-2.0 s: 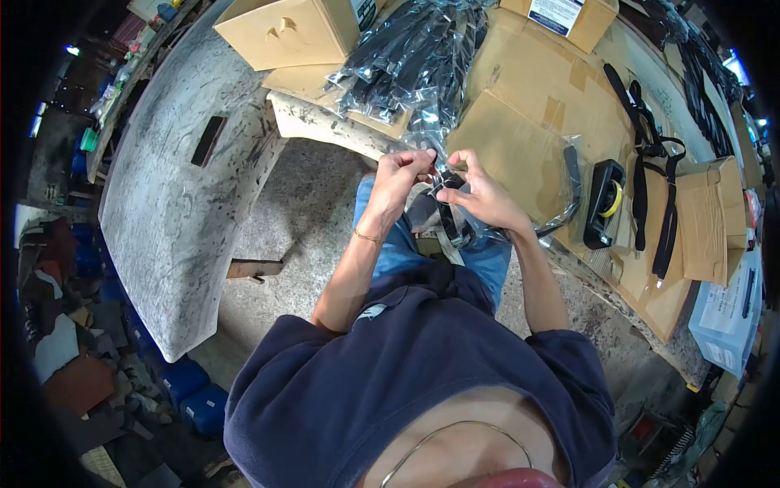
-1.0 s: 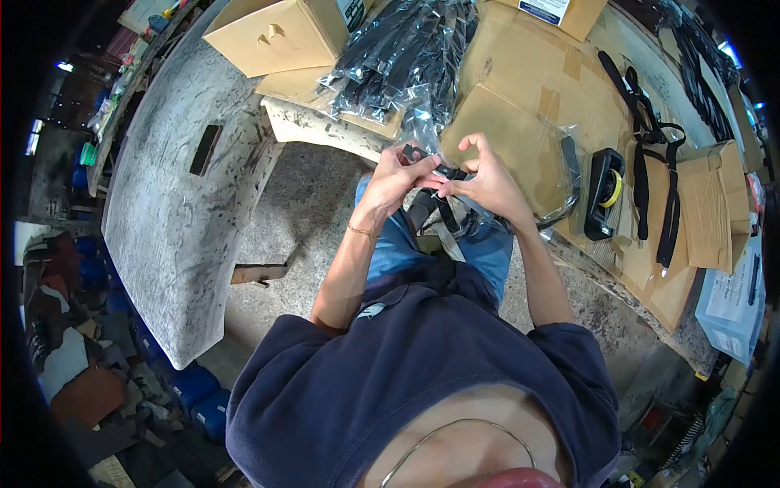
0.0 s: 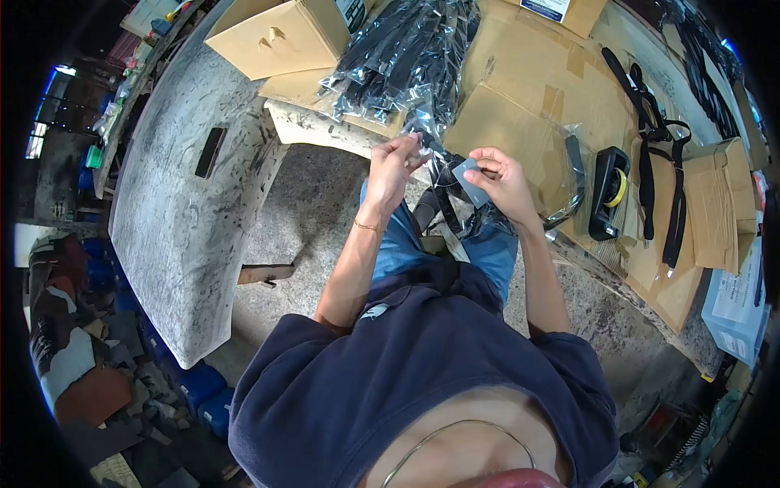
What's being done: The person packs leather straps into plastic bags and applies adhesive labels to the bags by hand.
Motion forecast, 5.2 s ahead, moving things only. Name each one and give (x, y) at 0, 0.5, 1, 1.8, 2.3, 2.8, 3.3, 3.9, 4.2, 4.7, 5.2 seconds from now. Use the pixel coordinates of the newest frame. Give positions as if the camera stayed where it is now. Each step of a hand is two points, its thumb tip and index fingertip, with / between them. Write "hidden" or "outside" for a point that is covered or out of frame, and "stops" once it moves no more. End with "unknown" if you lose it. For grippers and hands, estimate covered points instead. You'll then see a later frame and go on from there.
small grey label: (470, 182) (469, 181) (478, 179) (463, 178) (457, 182) (460, 179) (456, 169) (449, 163) (452, 155) (452, 161) (450, 163)
left hand: (413, 137)/(422, 142) (402, 135)/(415, 139) (408, 135)/(424, 145) (425, 146)/(436, 158) (440, 147)/(442, 154) (439, 152)/(440, 151) (439, 151)/(434, 149) (401, 130)/(420, 139) (436, 146)/(441, 148) (430, 139)/(433, 152) (416, 127)/(420, 123)
right hand: (468, 174)/(467, 158) (466, 177)/(464, 160) (473, 174)/(470, 155) (460, 172)/(460, 153) (453, 180)/(461, 149) (453, 177)/(462, 153) (468, 174)/(466, 169) (460, 175)/(458, 174) stops

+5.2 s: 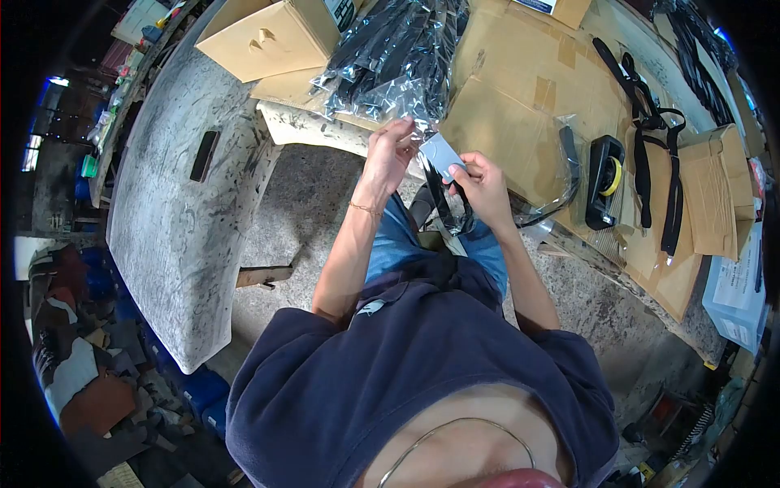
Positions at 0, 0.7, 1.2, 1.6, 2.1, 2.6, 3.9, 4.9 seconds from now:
black strap in clear plastic sleeve: (436, 163) (436, 159) (446, 150) (445, 149) (445, 156) (440, 146) (528, 20) (568, 10)
small grey label: (442, 156) (435, 141) hidden hidden hidden hidden hidden hidden
left hand: (408, 121)/(411, 117) (439, 141)/(441, 135) (444, 142)/(444, 133) (450, 144)/(452, 136) (412, 115)/(436, 121) (451, 141)/(446, 129) (514, 40)/(506, 24) (558, 28)/(554, 26)
right hand: (453, 169)/(451, 164) (448, 167)/(450, 161) (458, 165)/(459, 151) (458, 167)/(463, 148) (457, 171)/(459, 145) (456, 168)/(465, 138) (540, 35)/(535, 31) (588, 26)/(578, 24)

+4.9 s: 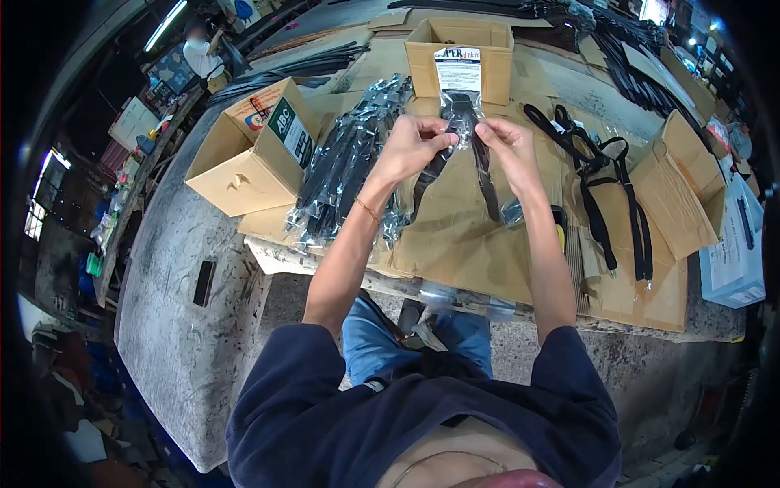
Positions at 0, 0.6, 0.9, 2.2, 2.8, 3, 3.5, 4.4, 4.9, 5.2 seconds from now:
black strap in clear plastic sleeve: (461, 117) (475, 128) (477, 127) (474, 193) (479, 205) stops
left hand: (454, 140)/(453, 139) (472, 143)/(468, 138) (469, 142)/(469, 145) (462, 203)/(458, 201) (466, 213)/(463, 211) (467, 213)/(463, 211) (469, 216)/(467, 215) (467, 222)/(462, 220) (469, 224)/(467, 220) (470, 226)/(467, 225)
right hand: (480, 126)/(474, 125) (487, 136)/(485, 124) (489, 137)/(489, 121) (567, 274)/(565, 275) (564, 294)/(565, 280) (562, 296)/(562, 280) (558, 318)/(559, 293) (505, 226)/(492, 225) (498, 223)/(488, 218) (497, 224)/(491, 217)

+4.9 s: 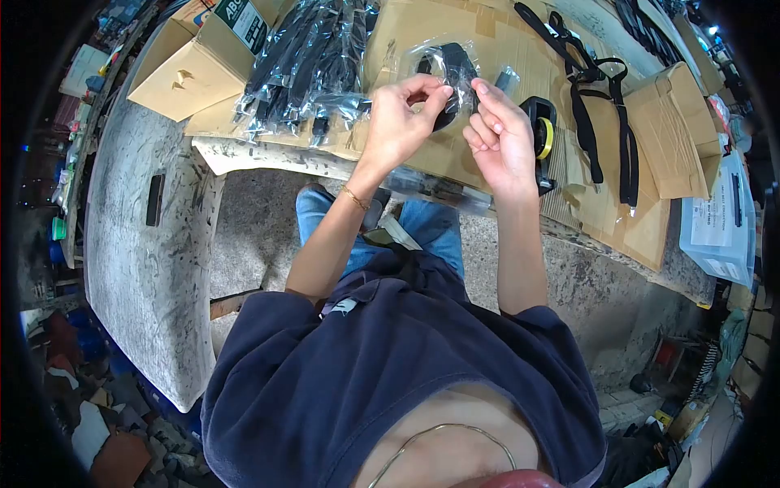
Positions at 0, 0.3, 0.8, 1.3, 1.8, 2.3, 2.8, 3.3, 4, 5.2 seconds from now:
black strap in clear plastic sleeve: (455, 68) (458, 70) (460, 74) (455, 76) (448, 77) (457, 30) outside hidden outside (460, 25)
left hand: (448, 90)/(444, 87) (448, 93)/(445, 93) (453, 100)/(448, 96) (458, 103)/(450, 109) (444, 109)/(443, 106) (443, 60)/(440, 59) unknown
right hand: (485, 90)/(473, 85) (484, 90)/(476, 84) (481, 92)/(485, 84) (471, 90)/(473, 77) (463, 93)/(465, 78) outside unknown

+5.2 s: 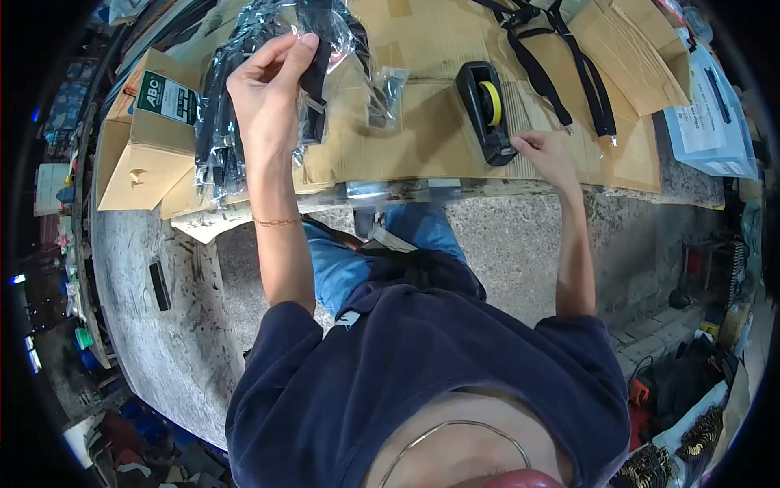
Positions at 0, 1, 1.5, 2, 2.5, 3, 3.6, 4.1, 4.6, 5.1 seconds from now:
black strap in clear plastic sleeve: (331, 43) (370, 77) (364, 79) (369, 83) (374, 83) (376, 83) (390, 85) (386, 88) (342, 93) (296, 27)
left hand: (310, 39)/(311, 33) (354, 89)/(353, 83) (353, 94)/(354, 89) (359, 96)/(366, 94) (361, 96)/(369, 92) (383, 101)/(377, 90) (397, 107)/(395, 94) (390, 111)/(386, 100) (341, 120)/(335, 113) (304, 87)/(302, 72)
right hand: (515, 141)/(516, 141) (516, 166)/(516, 152) (514, 180)/(507, 153) (483, 136)/(483, 132) (431, 100)/(397, 95) (421, 100)/(391, 93) (414, 90)/(416, 83) (401, 92)/(400, 87) (368, 93)/(363, 95) outside

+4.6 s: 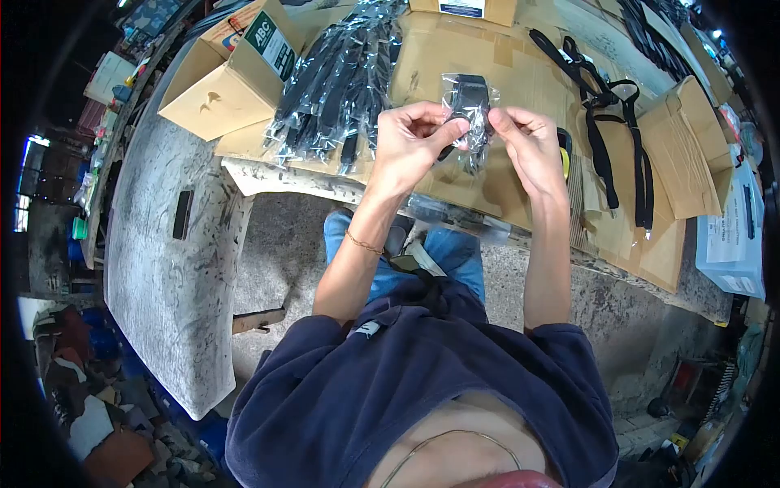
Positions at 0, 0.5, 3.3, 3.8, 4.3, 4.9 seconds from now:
black strap in clear plastic sleeve: (470, 107) (462, 38) hidden hidden outside (494, 179)
empty clear plastic bag: hidden hidden hidden hidden (677, 122) (549, 334)
left hand: (465, 127)/(460, 120) (446, 87)/(444, 75) unknown
right hand: (491, 117)/(482, 117) outside unknown

